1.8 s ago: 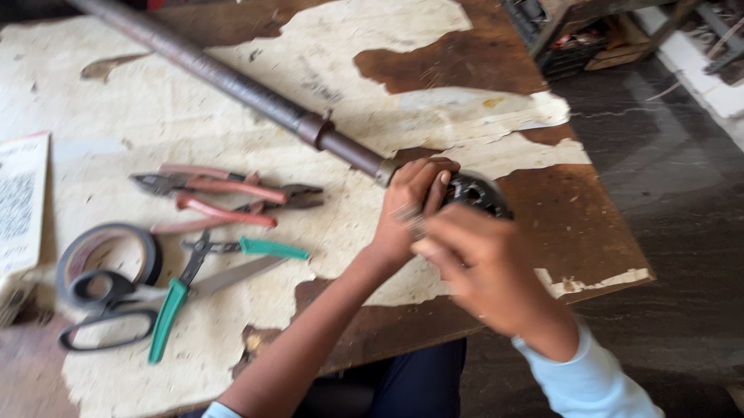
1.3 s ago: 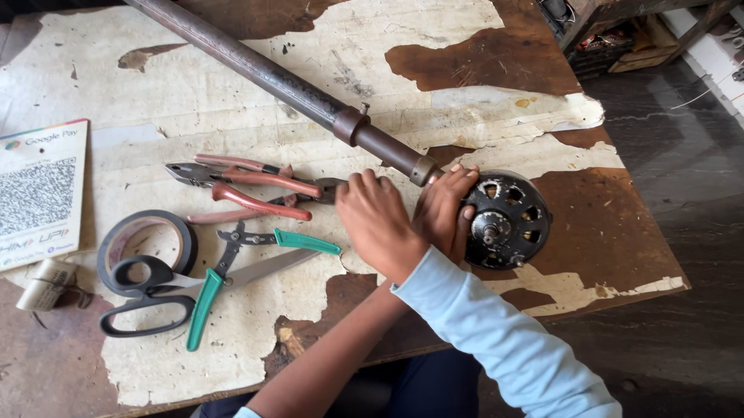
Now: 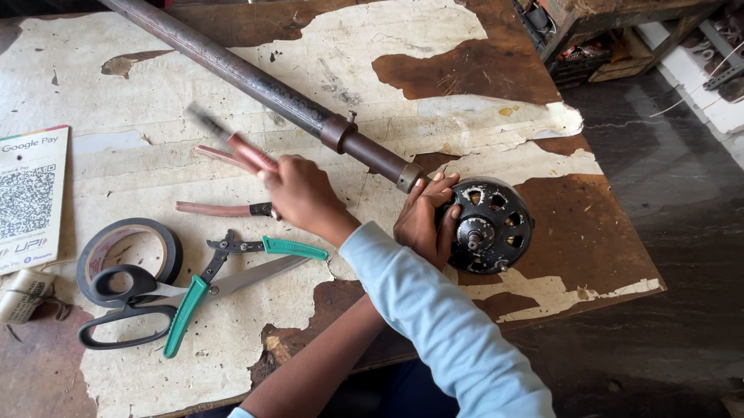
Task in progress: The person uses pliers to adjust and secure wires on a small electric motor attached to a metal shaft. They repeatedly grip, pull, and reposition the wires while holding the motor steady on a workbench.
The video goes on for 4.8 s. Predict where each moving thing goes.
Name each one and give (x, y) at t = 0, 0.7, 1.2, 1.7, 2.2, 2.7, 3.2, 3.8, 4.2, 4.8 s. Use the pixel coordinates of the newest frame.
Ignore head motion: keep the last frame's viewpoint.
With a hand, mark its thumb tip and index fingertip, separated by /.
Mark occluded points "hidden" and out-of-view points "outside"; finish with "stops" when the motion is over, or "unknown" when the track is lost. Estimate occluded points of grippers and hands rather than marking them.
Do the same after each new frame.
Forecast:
red-handled combination pliers: (242, 149) (467, 59) (530, 115) (508, 124) (515, 117) (487, 110) (537, 161) (591, 130) (584, 162) (570, 171)
black fan motor on a metal pole: (485, 225) (512, 236) (512, 236) (512, 236) (512, 236) (512, 236) (512, 236) (512, 236) (486, 238) (491, 240)
left hand: (453, 205)/(445, 198) (414, 190)/(425, 180) (540, 266)/(565, 158) (538, 226)/(578, 191) (508, 178)/(578, 125) (515, 95)/(472, 84) (611, 199)/(504, 116) (440, 142)/(446, 125) (429, 209)/(455, 177) (454, 226)/(455, 184)
right hand: (263, 175)/(276, 180) (452, 131)/(440, 64) (544, 131)/(513, 73) (523, 158)/(486, 115) (547, 151)/(479, 111) (403, 177)/(432, 112) (457, 225)/(453, 163) (532, 109)/(538, 96) (529, 148)/(546, 112) (636, 150)/(599, 116)

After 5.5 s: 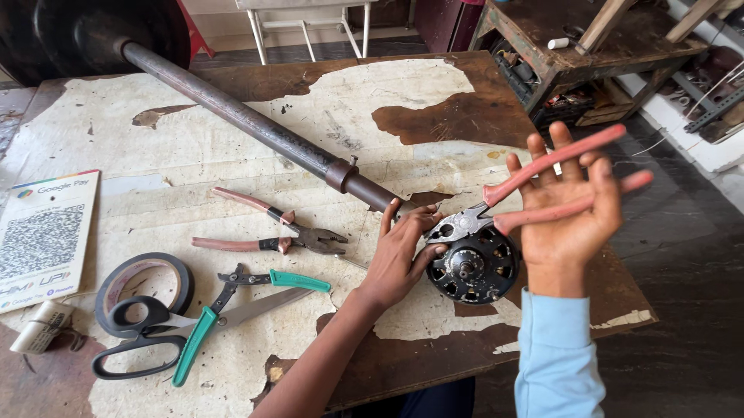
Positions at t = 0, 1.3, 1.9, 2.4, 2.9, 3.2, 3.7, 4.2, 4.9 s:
red-handled combination pliers: (525, 200) (470, 153) (535, 234) (508, 175) (531, 224) (530, 233) (491, 166) (527, 214) (548, 195)
black fan motor on a metal pole: (471, 260) (471, 251) (469, 250) (470, 257) (464, 252) (465, 256) (465, 260) (462, 262) (453, 282)
left hand: (447, 245)/(438, 218) (445, 249)/(431, 224) (438, 237)/(442, 212) (441, 247)/(431, 230) (432, 237)/(437, 215) (433, 244)/(439, 216) (441, 252)/(428, 230) (442, 256)/(430, 229) (413, 285)/(402, 272)
right hand: (602, 168)/(588, 163) (479, 75)/(480, 95) (631, 218)/(602, 213) (568, 89)/(555, 122) (616, 202)/(596, 183) (629, 211)/(594, 221) (526, 81)/(511, 100) (611, 180)/(589, 190) (712, 147)/(640, 131)

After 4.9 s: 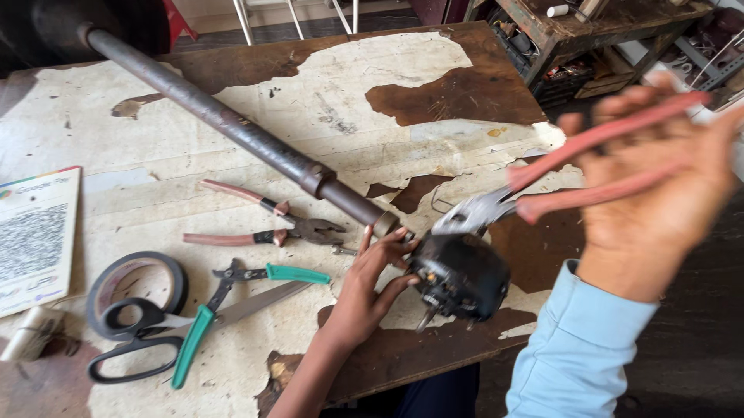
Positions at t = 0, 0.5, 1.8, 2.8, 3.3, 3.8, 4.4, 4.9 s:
red-handled combination pliers: (558, 180) (521, 189) (492, 175) (488, 181) stops
black fan motor on a metal pole: (459, 276) (455, 265) (455, 292) (460, 278) stops
left hand: (417, 279)/(404, 266) (407, 265)/(401, 264) (390, 273)/(407, 301) (399, 267)/(407, 284) (401, 272)/(398, 276) (404, 275)/(398, 278) (403, 271)/(405, 288) (399, 271)/(405, 296)
right hand: outside/(661, 106) (598, 145)/(574, 150) (557, 106)/(514, 115) (553, 128)/(518, 131) stops

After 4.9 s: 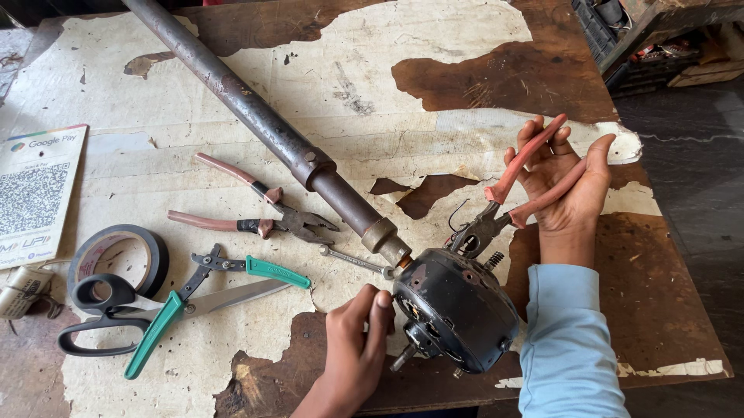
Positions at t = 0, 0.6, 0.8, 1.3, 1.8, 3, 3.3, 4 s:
red-handled combination pliers: (515, 192) (517, 195) (518, 194) (516, 193) (544, 190) outside outside (485, 316)
black fan motor on a metal pole: (456, 310) (457, 312) (458, 312) (454, 308) (454, 308) (433, 330) (444, 311) (442, 318)
left hand: (382, 292)/(386, 321) (384, 291)/(388, 299) (396, 304)/(396, 300) (365, 290)/(359, 288) (360, 307)/(352, 280) (406, 346)/(411, 282) (377, 358)/(433, 246) (364, 340)/(424, 255)
right hand: (620, 139)/(563, 137) (622, 141)/(563, 136) (623, 141)/(562, 135) (619, 138)/(564, 136) (668, 144)/(613, 160) outside outside (477, 358)/(538, 344)

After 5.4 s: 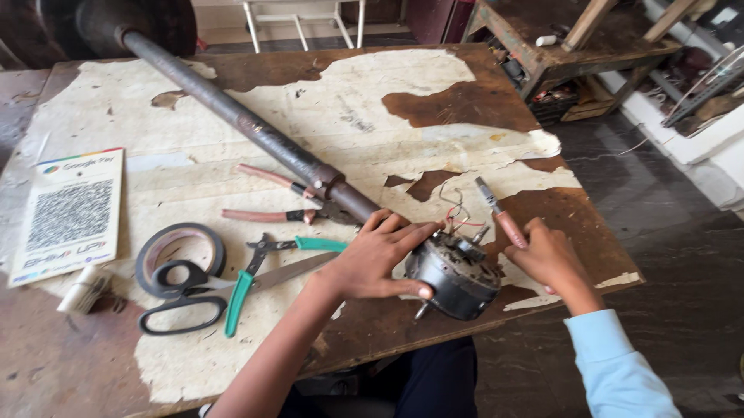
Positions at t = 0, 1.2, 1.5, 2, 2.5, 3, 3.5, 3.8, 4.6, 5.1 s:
red-handled combination pliers: (509, 226) (498, 233) (498, 233) (502, 230) (511, 248) stops
black fan motor on a metal pole: (453, 276) (456, 273) (455, 273) (462, 263) (461, 257) (463, 261) (460, 263) (466, 262) stops
left hand: (428, 300)/(434, 221) (428, 314)/(434, 224) (428, 314)/(434, 225) (438, 299)/(444, 215) (443, 289)/(443, 210) (444, 291)/(442, 213) (438, 297)/(439, 218) (445, 291)/(442, 214) (451, 287)/(443, 216) (450, 285)/(446, 212)
right hand: (508, 253)/(526, 239) (489, 256)/(513, 242) (493, 254)/(511, 243) (489, 263)/(513, 236) (441, 316)/(427, 321) (434, 309)/(419, 315) (432, 309)/(417, 314) (439, 305)/(423, 310) stops

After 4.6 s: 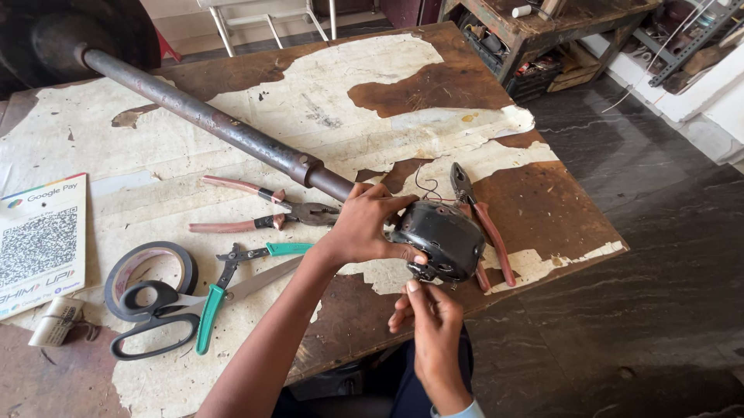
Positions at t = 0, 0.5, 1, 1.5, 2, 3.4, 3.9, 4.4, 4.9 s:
left hand: (419, 269)/(409, 199) (418, 268)/(411, 195) (410, 278)/(411, 199) (407, 285)/(409, 198) (407, 284)/(408, 199) (414, 281)/(413, 199) (409, 277)/(408, 199) stops
right hand: (411, 285)/(399, 296) (408, 289)/(396, 298) (404, 292)/(390, 298) (400, 298)/(388, 299) (405, 289)/(395, 292) (410, 289)/(398, 298) (407, 282)/(395, 294) (400, 291)/(388, 294) (407, 284)/(400, 291)

